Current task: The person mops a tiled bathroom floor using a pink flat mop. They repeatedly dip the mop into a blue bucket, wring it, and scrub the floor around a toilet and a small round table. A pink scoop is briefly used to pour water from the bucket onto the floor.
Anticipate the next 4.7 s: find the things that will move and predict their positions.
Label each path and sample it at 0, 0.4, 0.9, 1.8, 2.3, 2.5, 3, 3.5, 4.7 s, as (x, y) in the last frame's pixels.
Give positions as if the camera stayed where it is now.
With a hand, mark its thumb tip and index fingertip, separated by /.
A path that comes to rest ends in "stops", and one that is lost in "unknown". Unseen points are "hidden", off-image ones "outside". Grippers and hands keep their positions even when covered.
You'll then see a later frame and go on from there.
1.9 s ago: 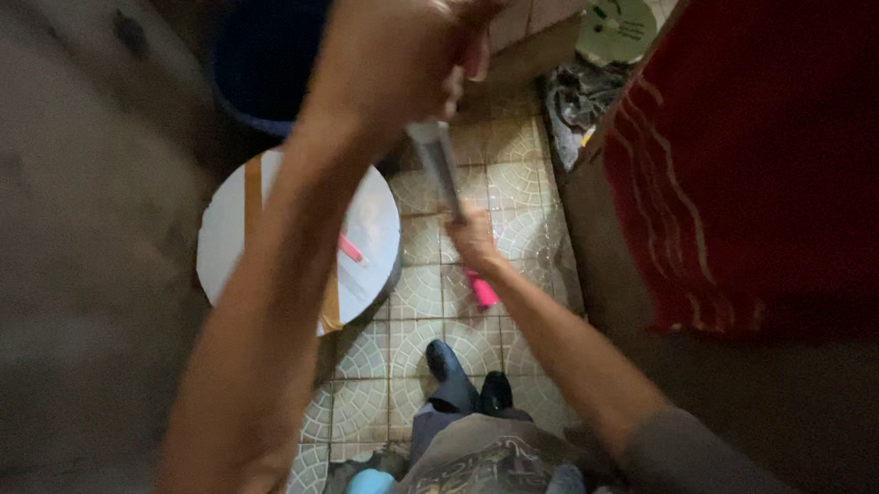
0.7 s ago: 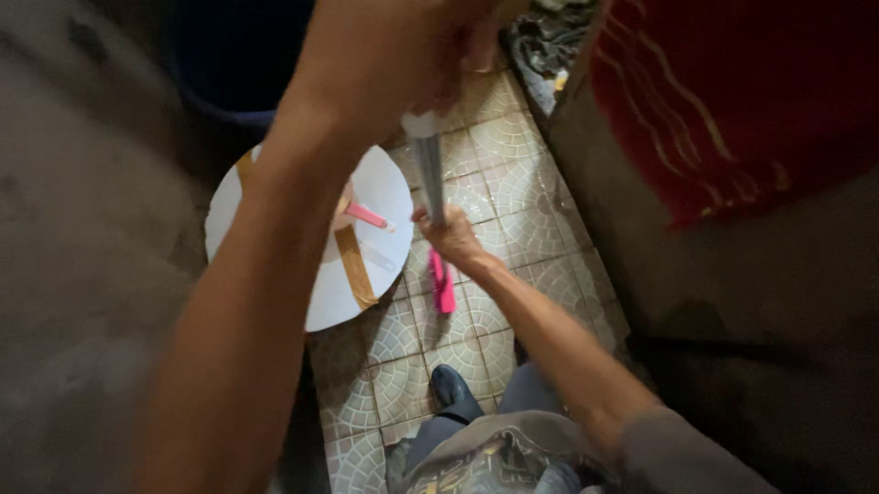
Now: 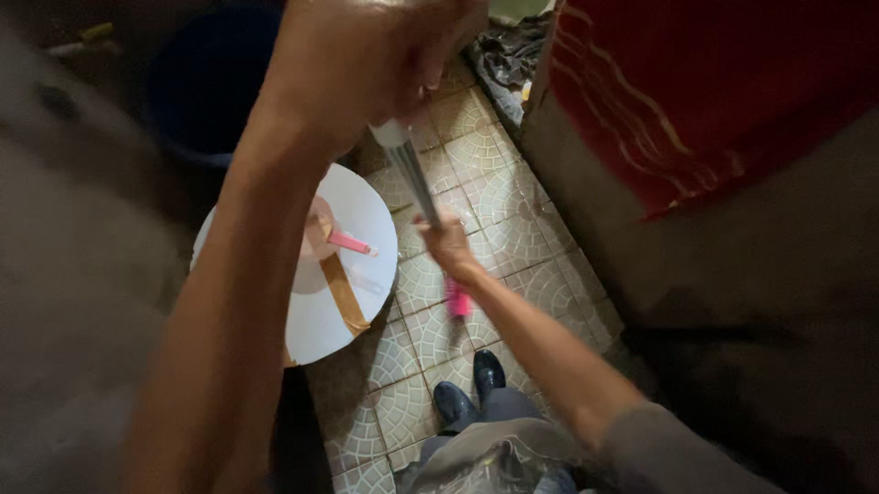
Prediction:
pink mop with gray handle: (431, 215) (481, 217) (541, 214) (458, 236) (460, 234) (436, 224) (533, 269) (390, 181) (316, 135)
left hand: (454, 11)/(449, 58) (574, 18)/(531, 76) (577, 21)/(538, 78) (504, 59)/(502, 91) (537, 95)/(509, 119) (531, 95)/(539, 107) (564, 147)/(520, 179) outside/(441, 35) outside
right hand: (426, 225)/(417, 221) (465, 232)/(458, 229) (538, 234)/(533, 230) (471, 258)/(466, 250) (462, 250)/(459, 243) (435, 234)/(430, 226) (540, 281)/(549, 270) (402, 201)/(401, 192) (343, 169)/(336, 164)

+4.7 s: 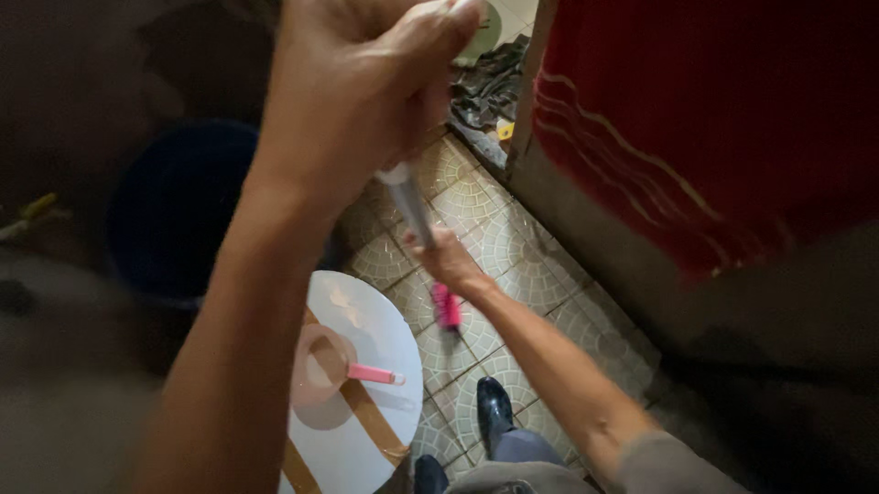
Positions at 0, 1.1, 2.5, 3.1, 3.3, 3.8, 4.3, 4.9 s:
pink mop with gray handle: (423, 233) (351, 211) (237, 265) (314, 177) (259, 219) (243, 255) (308, 244) (361, 285)
left hand: outside/(448, 83) outside/(260, 64) outside (148, 92)/(194, 147) outside/(65, 163) outside/(21, 163) (78, 141)/(126, 208) (165, 222)/(201, 280)
right hand: (414, 243)/(405, 239) (375, 221)/(369, 225) (296, 287)/(286, 284) (343, 186)/(342, 187) (304, 228)/(294, 228) (296, 269)/(288, 270) (342, 240)/(331, 243) (389, 272)/(376, 271)

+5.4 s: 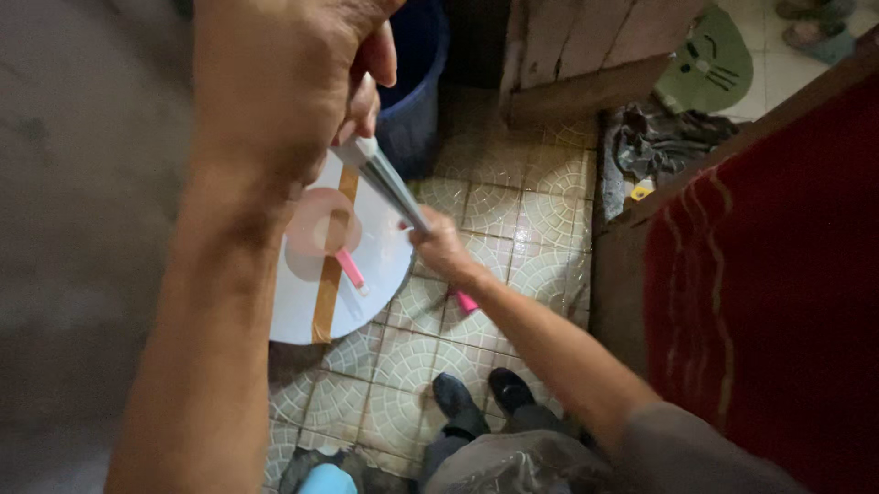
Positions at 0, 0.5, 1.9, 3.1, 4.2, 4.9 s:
pink mop with gray handle: (416, 220) (428, 259) outside outside outside outside
left hand: outside/(390, 71) (308, 163)/(308, 241) outside outside outside outside
right hand: (420, 239)/(408, 229) (437, 249)/(430, 237) (208, 467)/(201, 462) outside (72, 471)/(56, 477) outside

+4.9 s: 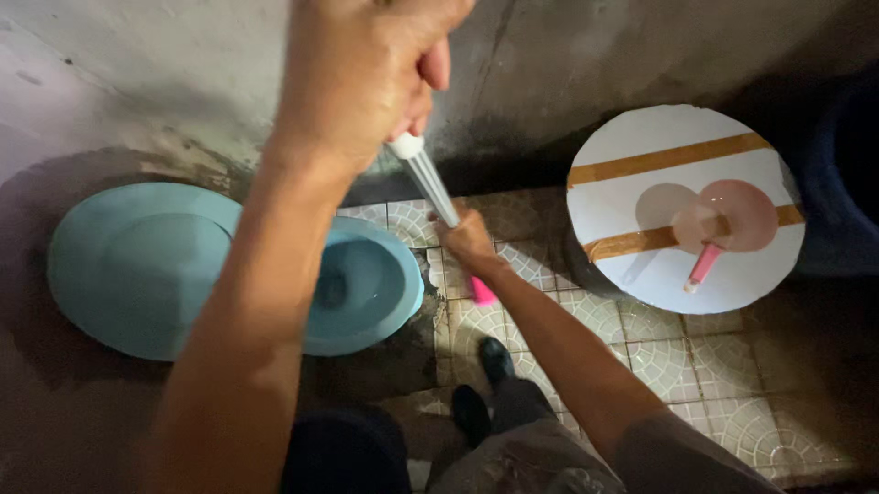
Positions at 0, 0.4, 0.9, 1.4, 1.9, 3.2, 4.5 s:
pink mop with gray handle: (449, 215) (498, 226) (537, 251) (632, 276) (574, 248) (746, 340) outside
left hand: outside/(442, 64) (520, 48)/(488, 115) (735, 50)/(698, 94) (782, 124)/(724, 167) (852, 54)/(776, 110) outside outside
right hand: (438, 226)/(433, 216) (481, 236)/(476, 227) (509, 261)/(503, 252) (597, 276)/(596, 278) (531, 253)/(526, 249) (690, 330)/(684, 321) outside

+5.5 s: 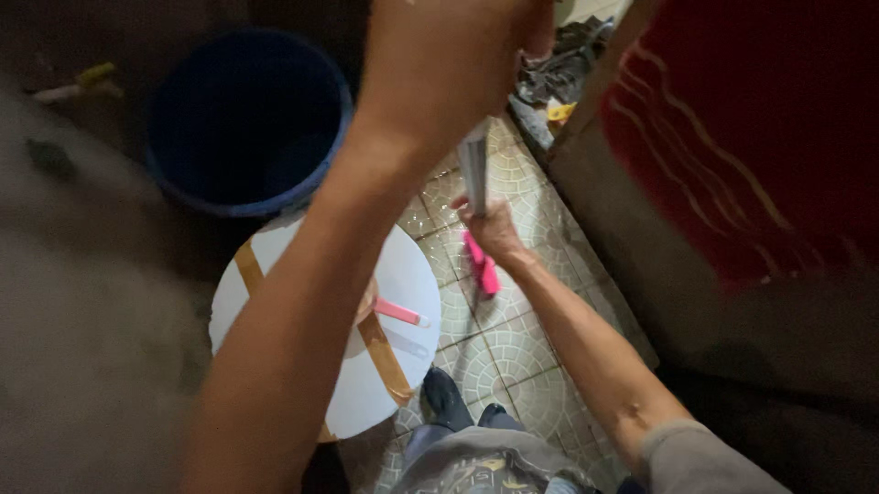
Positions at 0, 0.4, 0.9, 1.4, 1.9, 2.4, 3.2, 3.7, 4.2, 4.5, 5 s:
pink mop with gray handle: (478, 203) (550, 219) (557, 249) (690, 305) (651, 282) (731, 390) (715, 425) (642, 296) (711, 349) (661, 279) (644, 246)
right hand: (466, 212)/(456, 209) (535, 226)/(523, 217) (514, 254)/(507, 248) (643, 303)/(635, 289) (587, 275)/(582, 267) (671, 364)/(680, 358) (643, 387)/(640, 377) (571, 276)/(566, 267) (651, 337)/(652, 331) (601, 286)/(602, 271) (560, 245)/(554, 235)

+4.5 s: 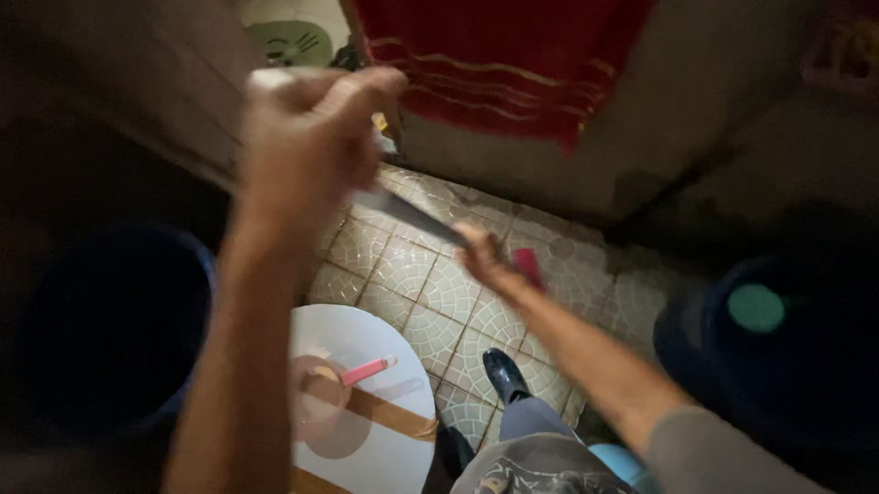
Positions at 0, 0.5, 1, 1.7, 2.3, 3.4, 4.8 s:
pink mop with gray handle: (453, 237) (397, 236) (359, 240) (254, 226) (123, 284) (126, 226) outside
pink plastic water scoop: (320, 388) (320, 388) (320, 388) (320, 388) (320, 388) (320, 388) (234, 463)
left hand: (387, 82)/(382, 132) (321, 19)/(339, 75) (169, 83)/(198, 157) outside/(39, 97) outside outside outside
right hand: (464, 249)/(453, 237) (395, 252)/(383, 247) (377, 244)/(370, 244) (304, 242)/(299, 245) (201, 290)/(195, 292) (198, 235)/(180, 229) (317, 439)/(319, 422)

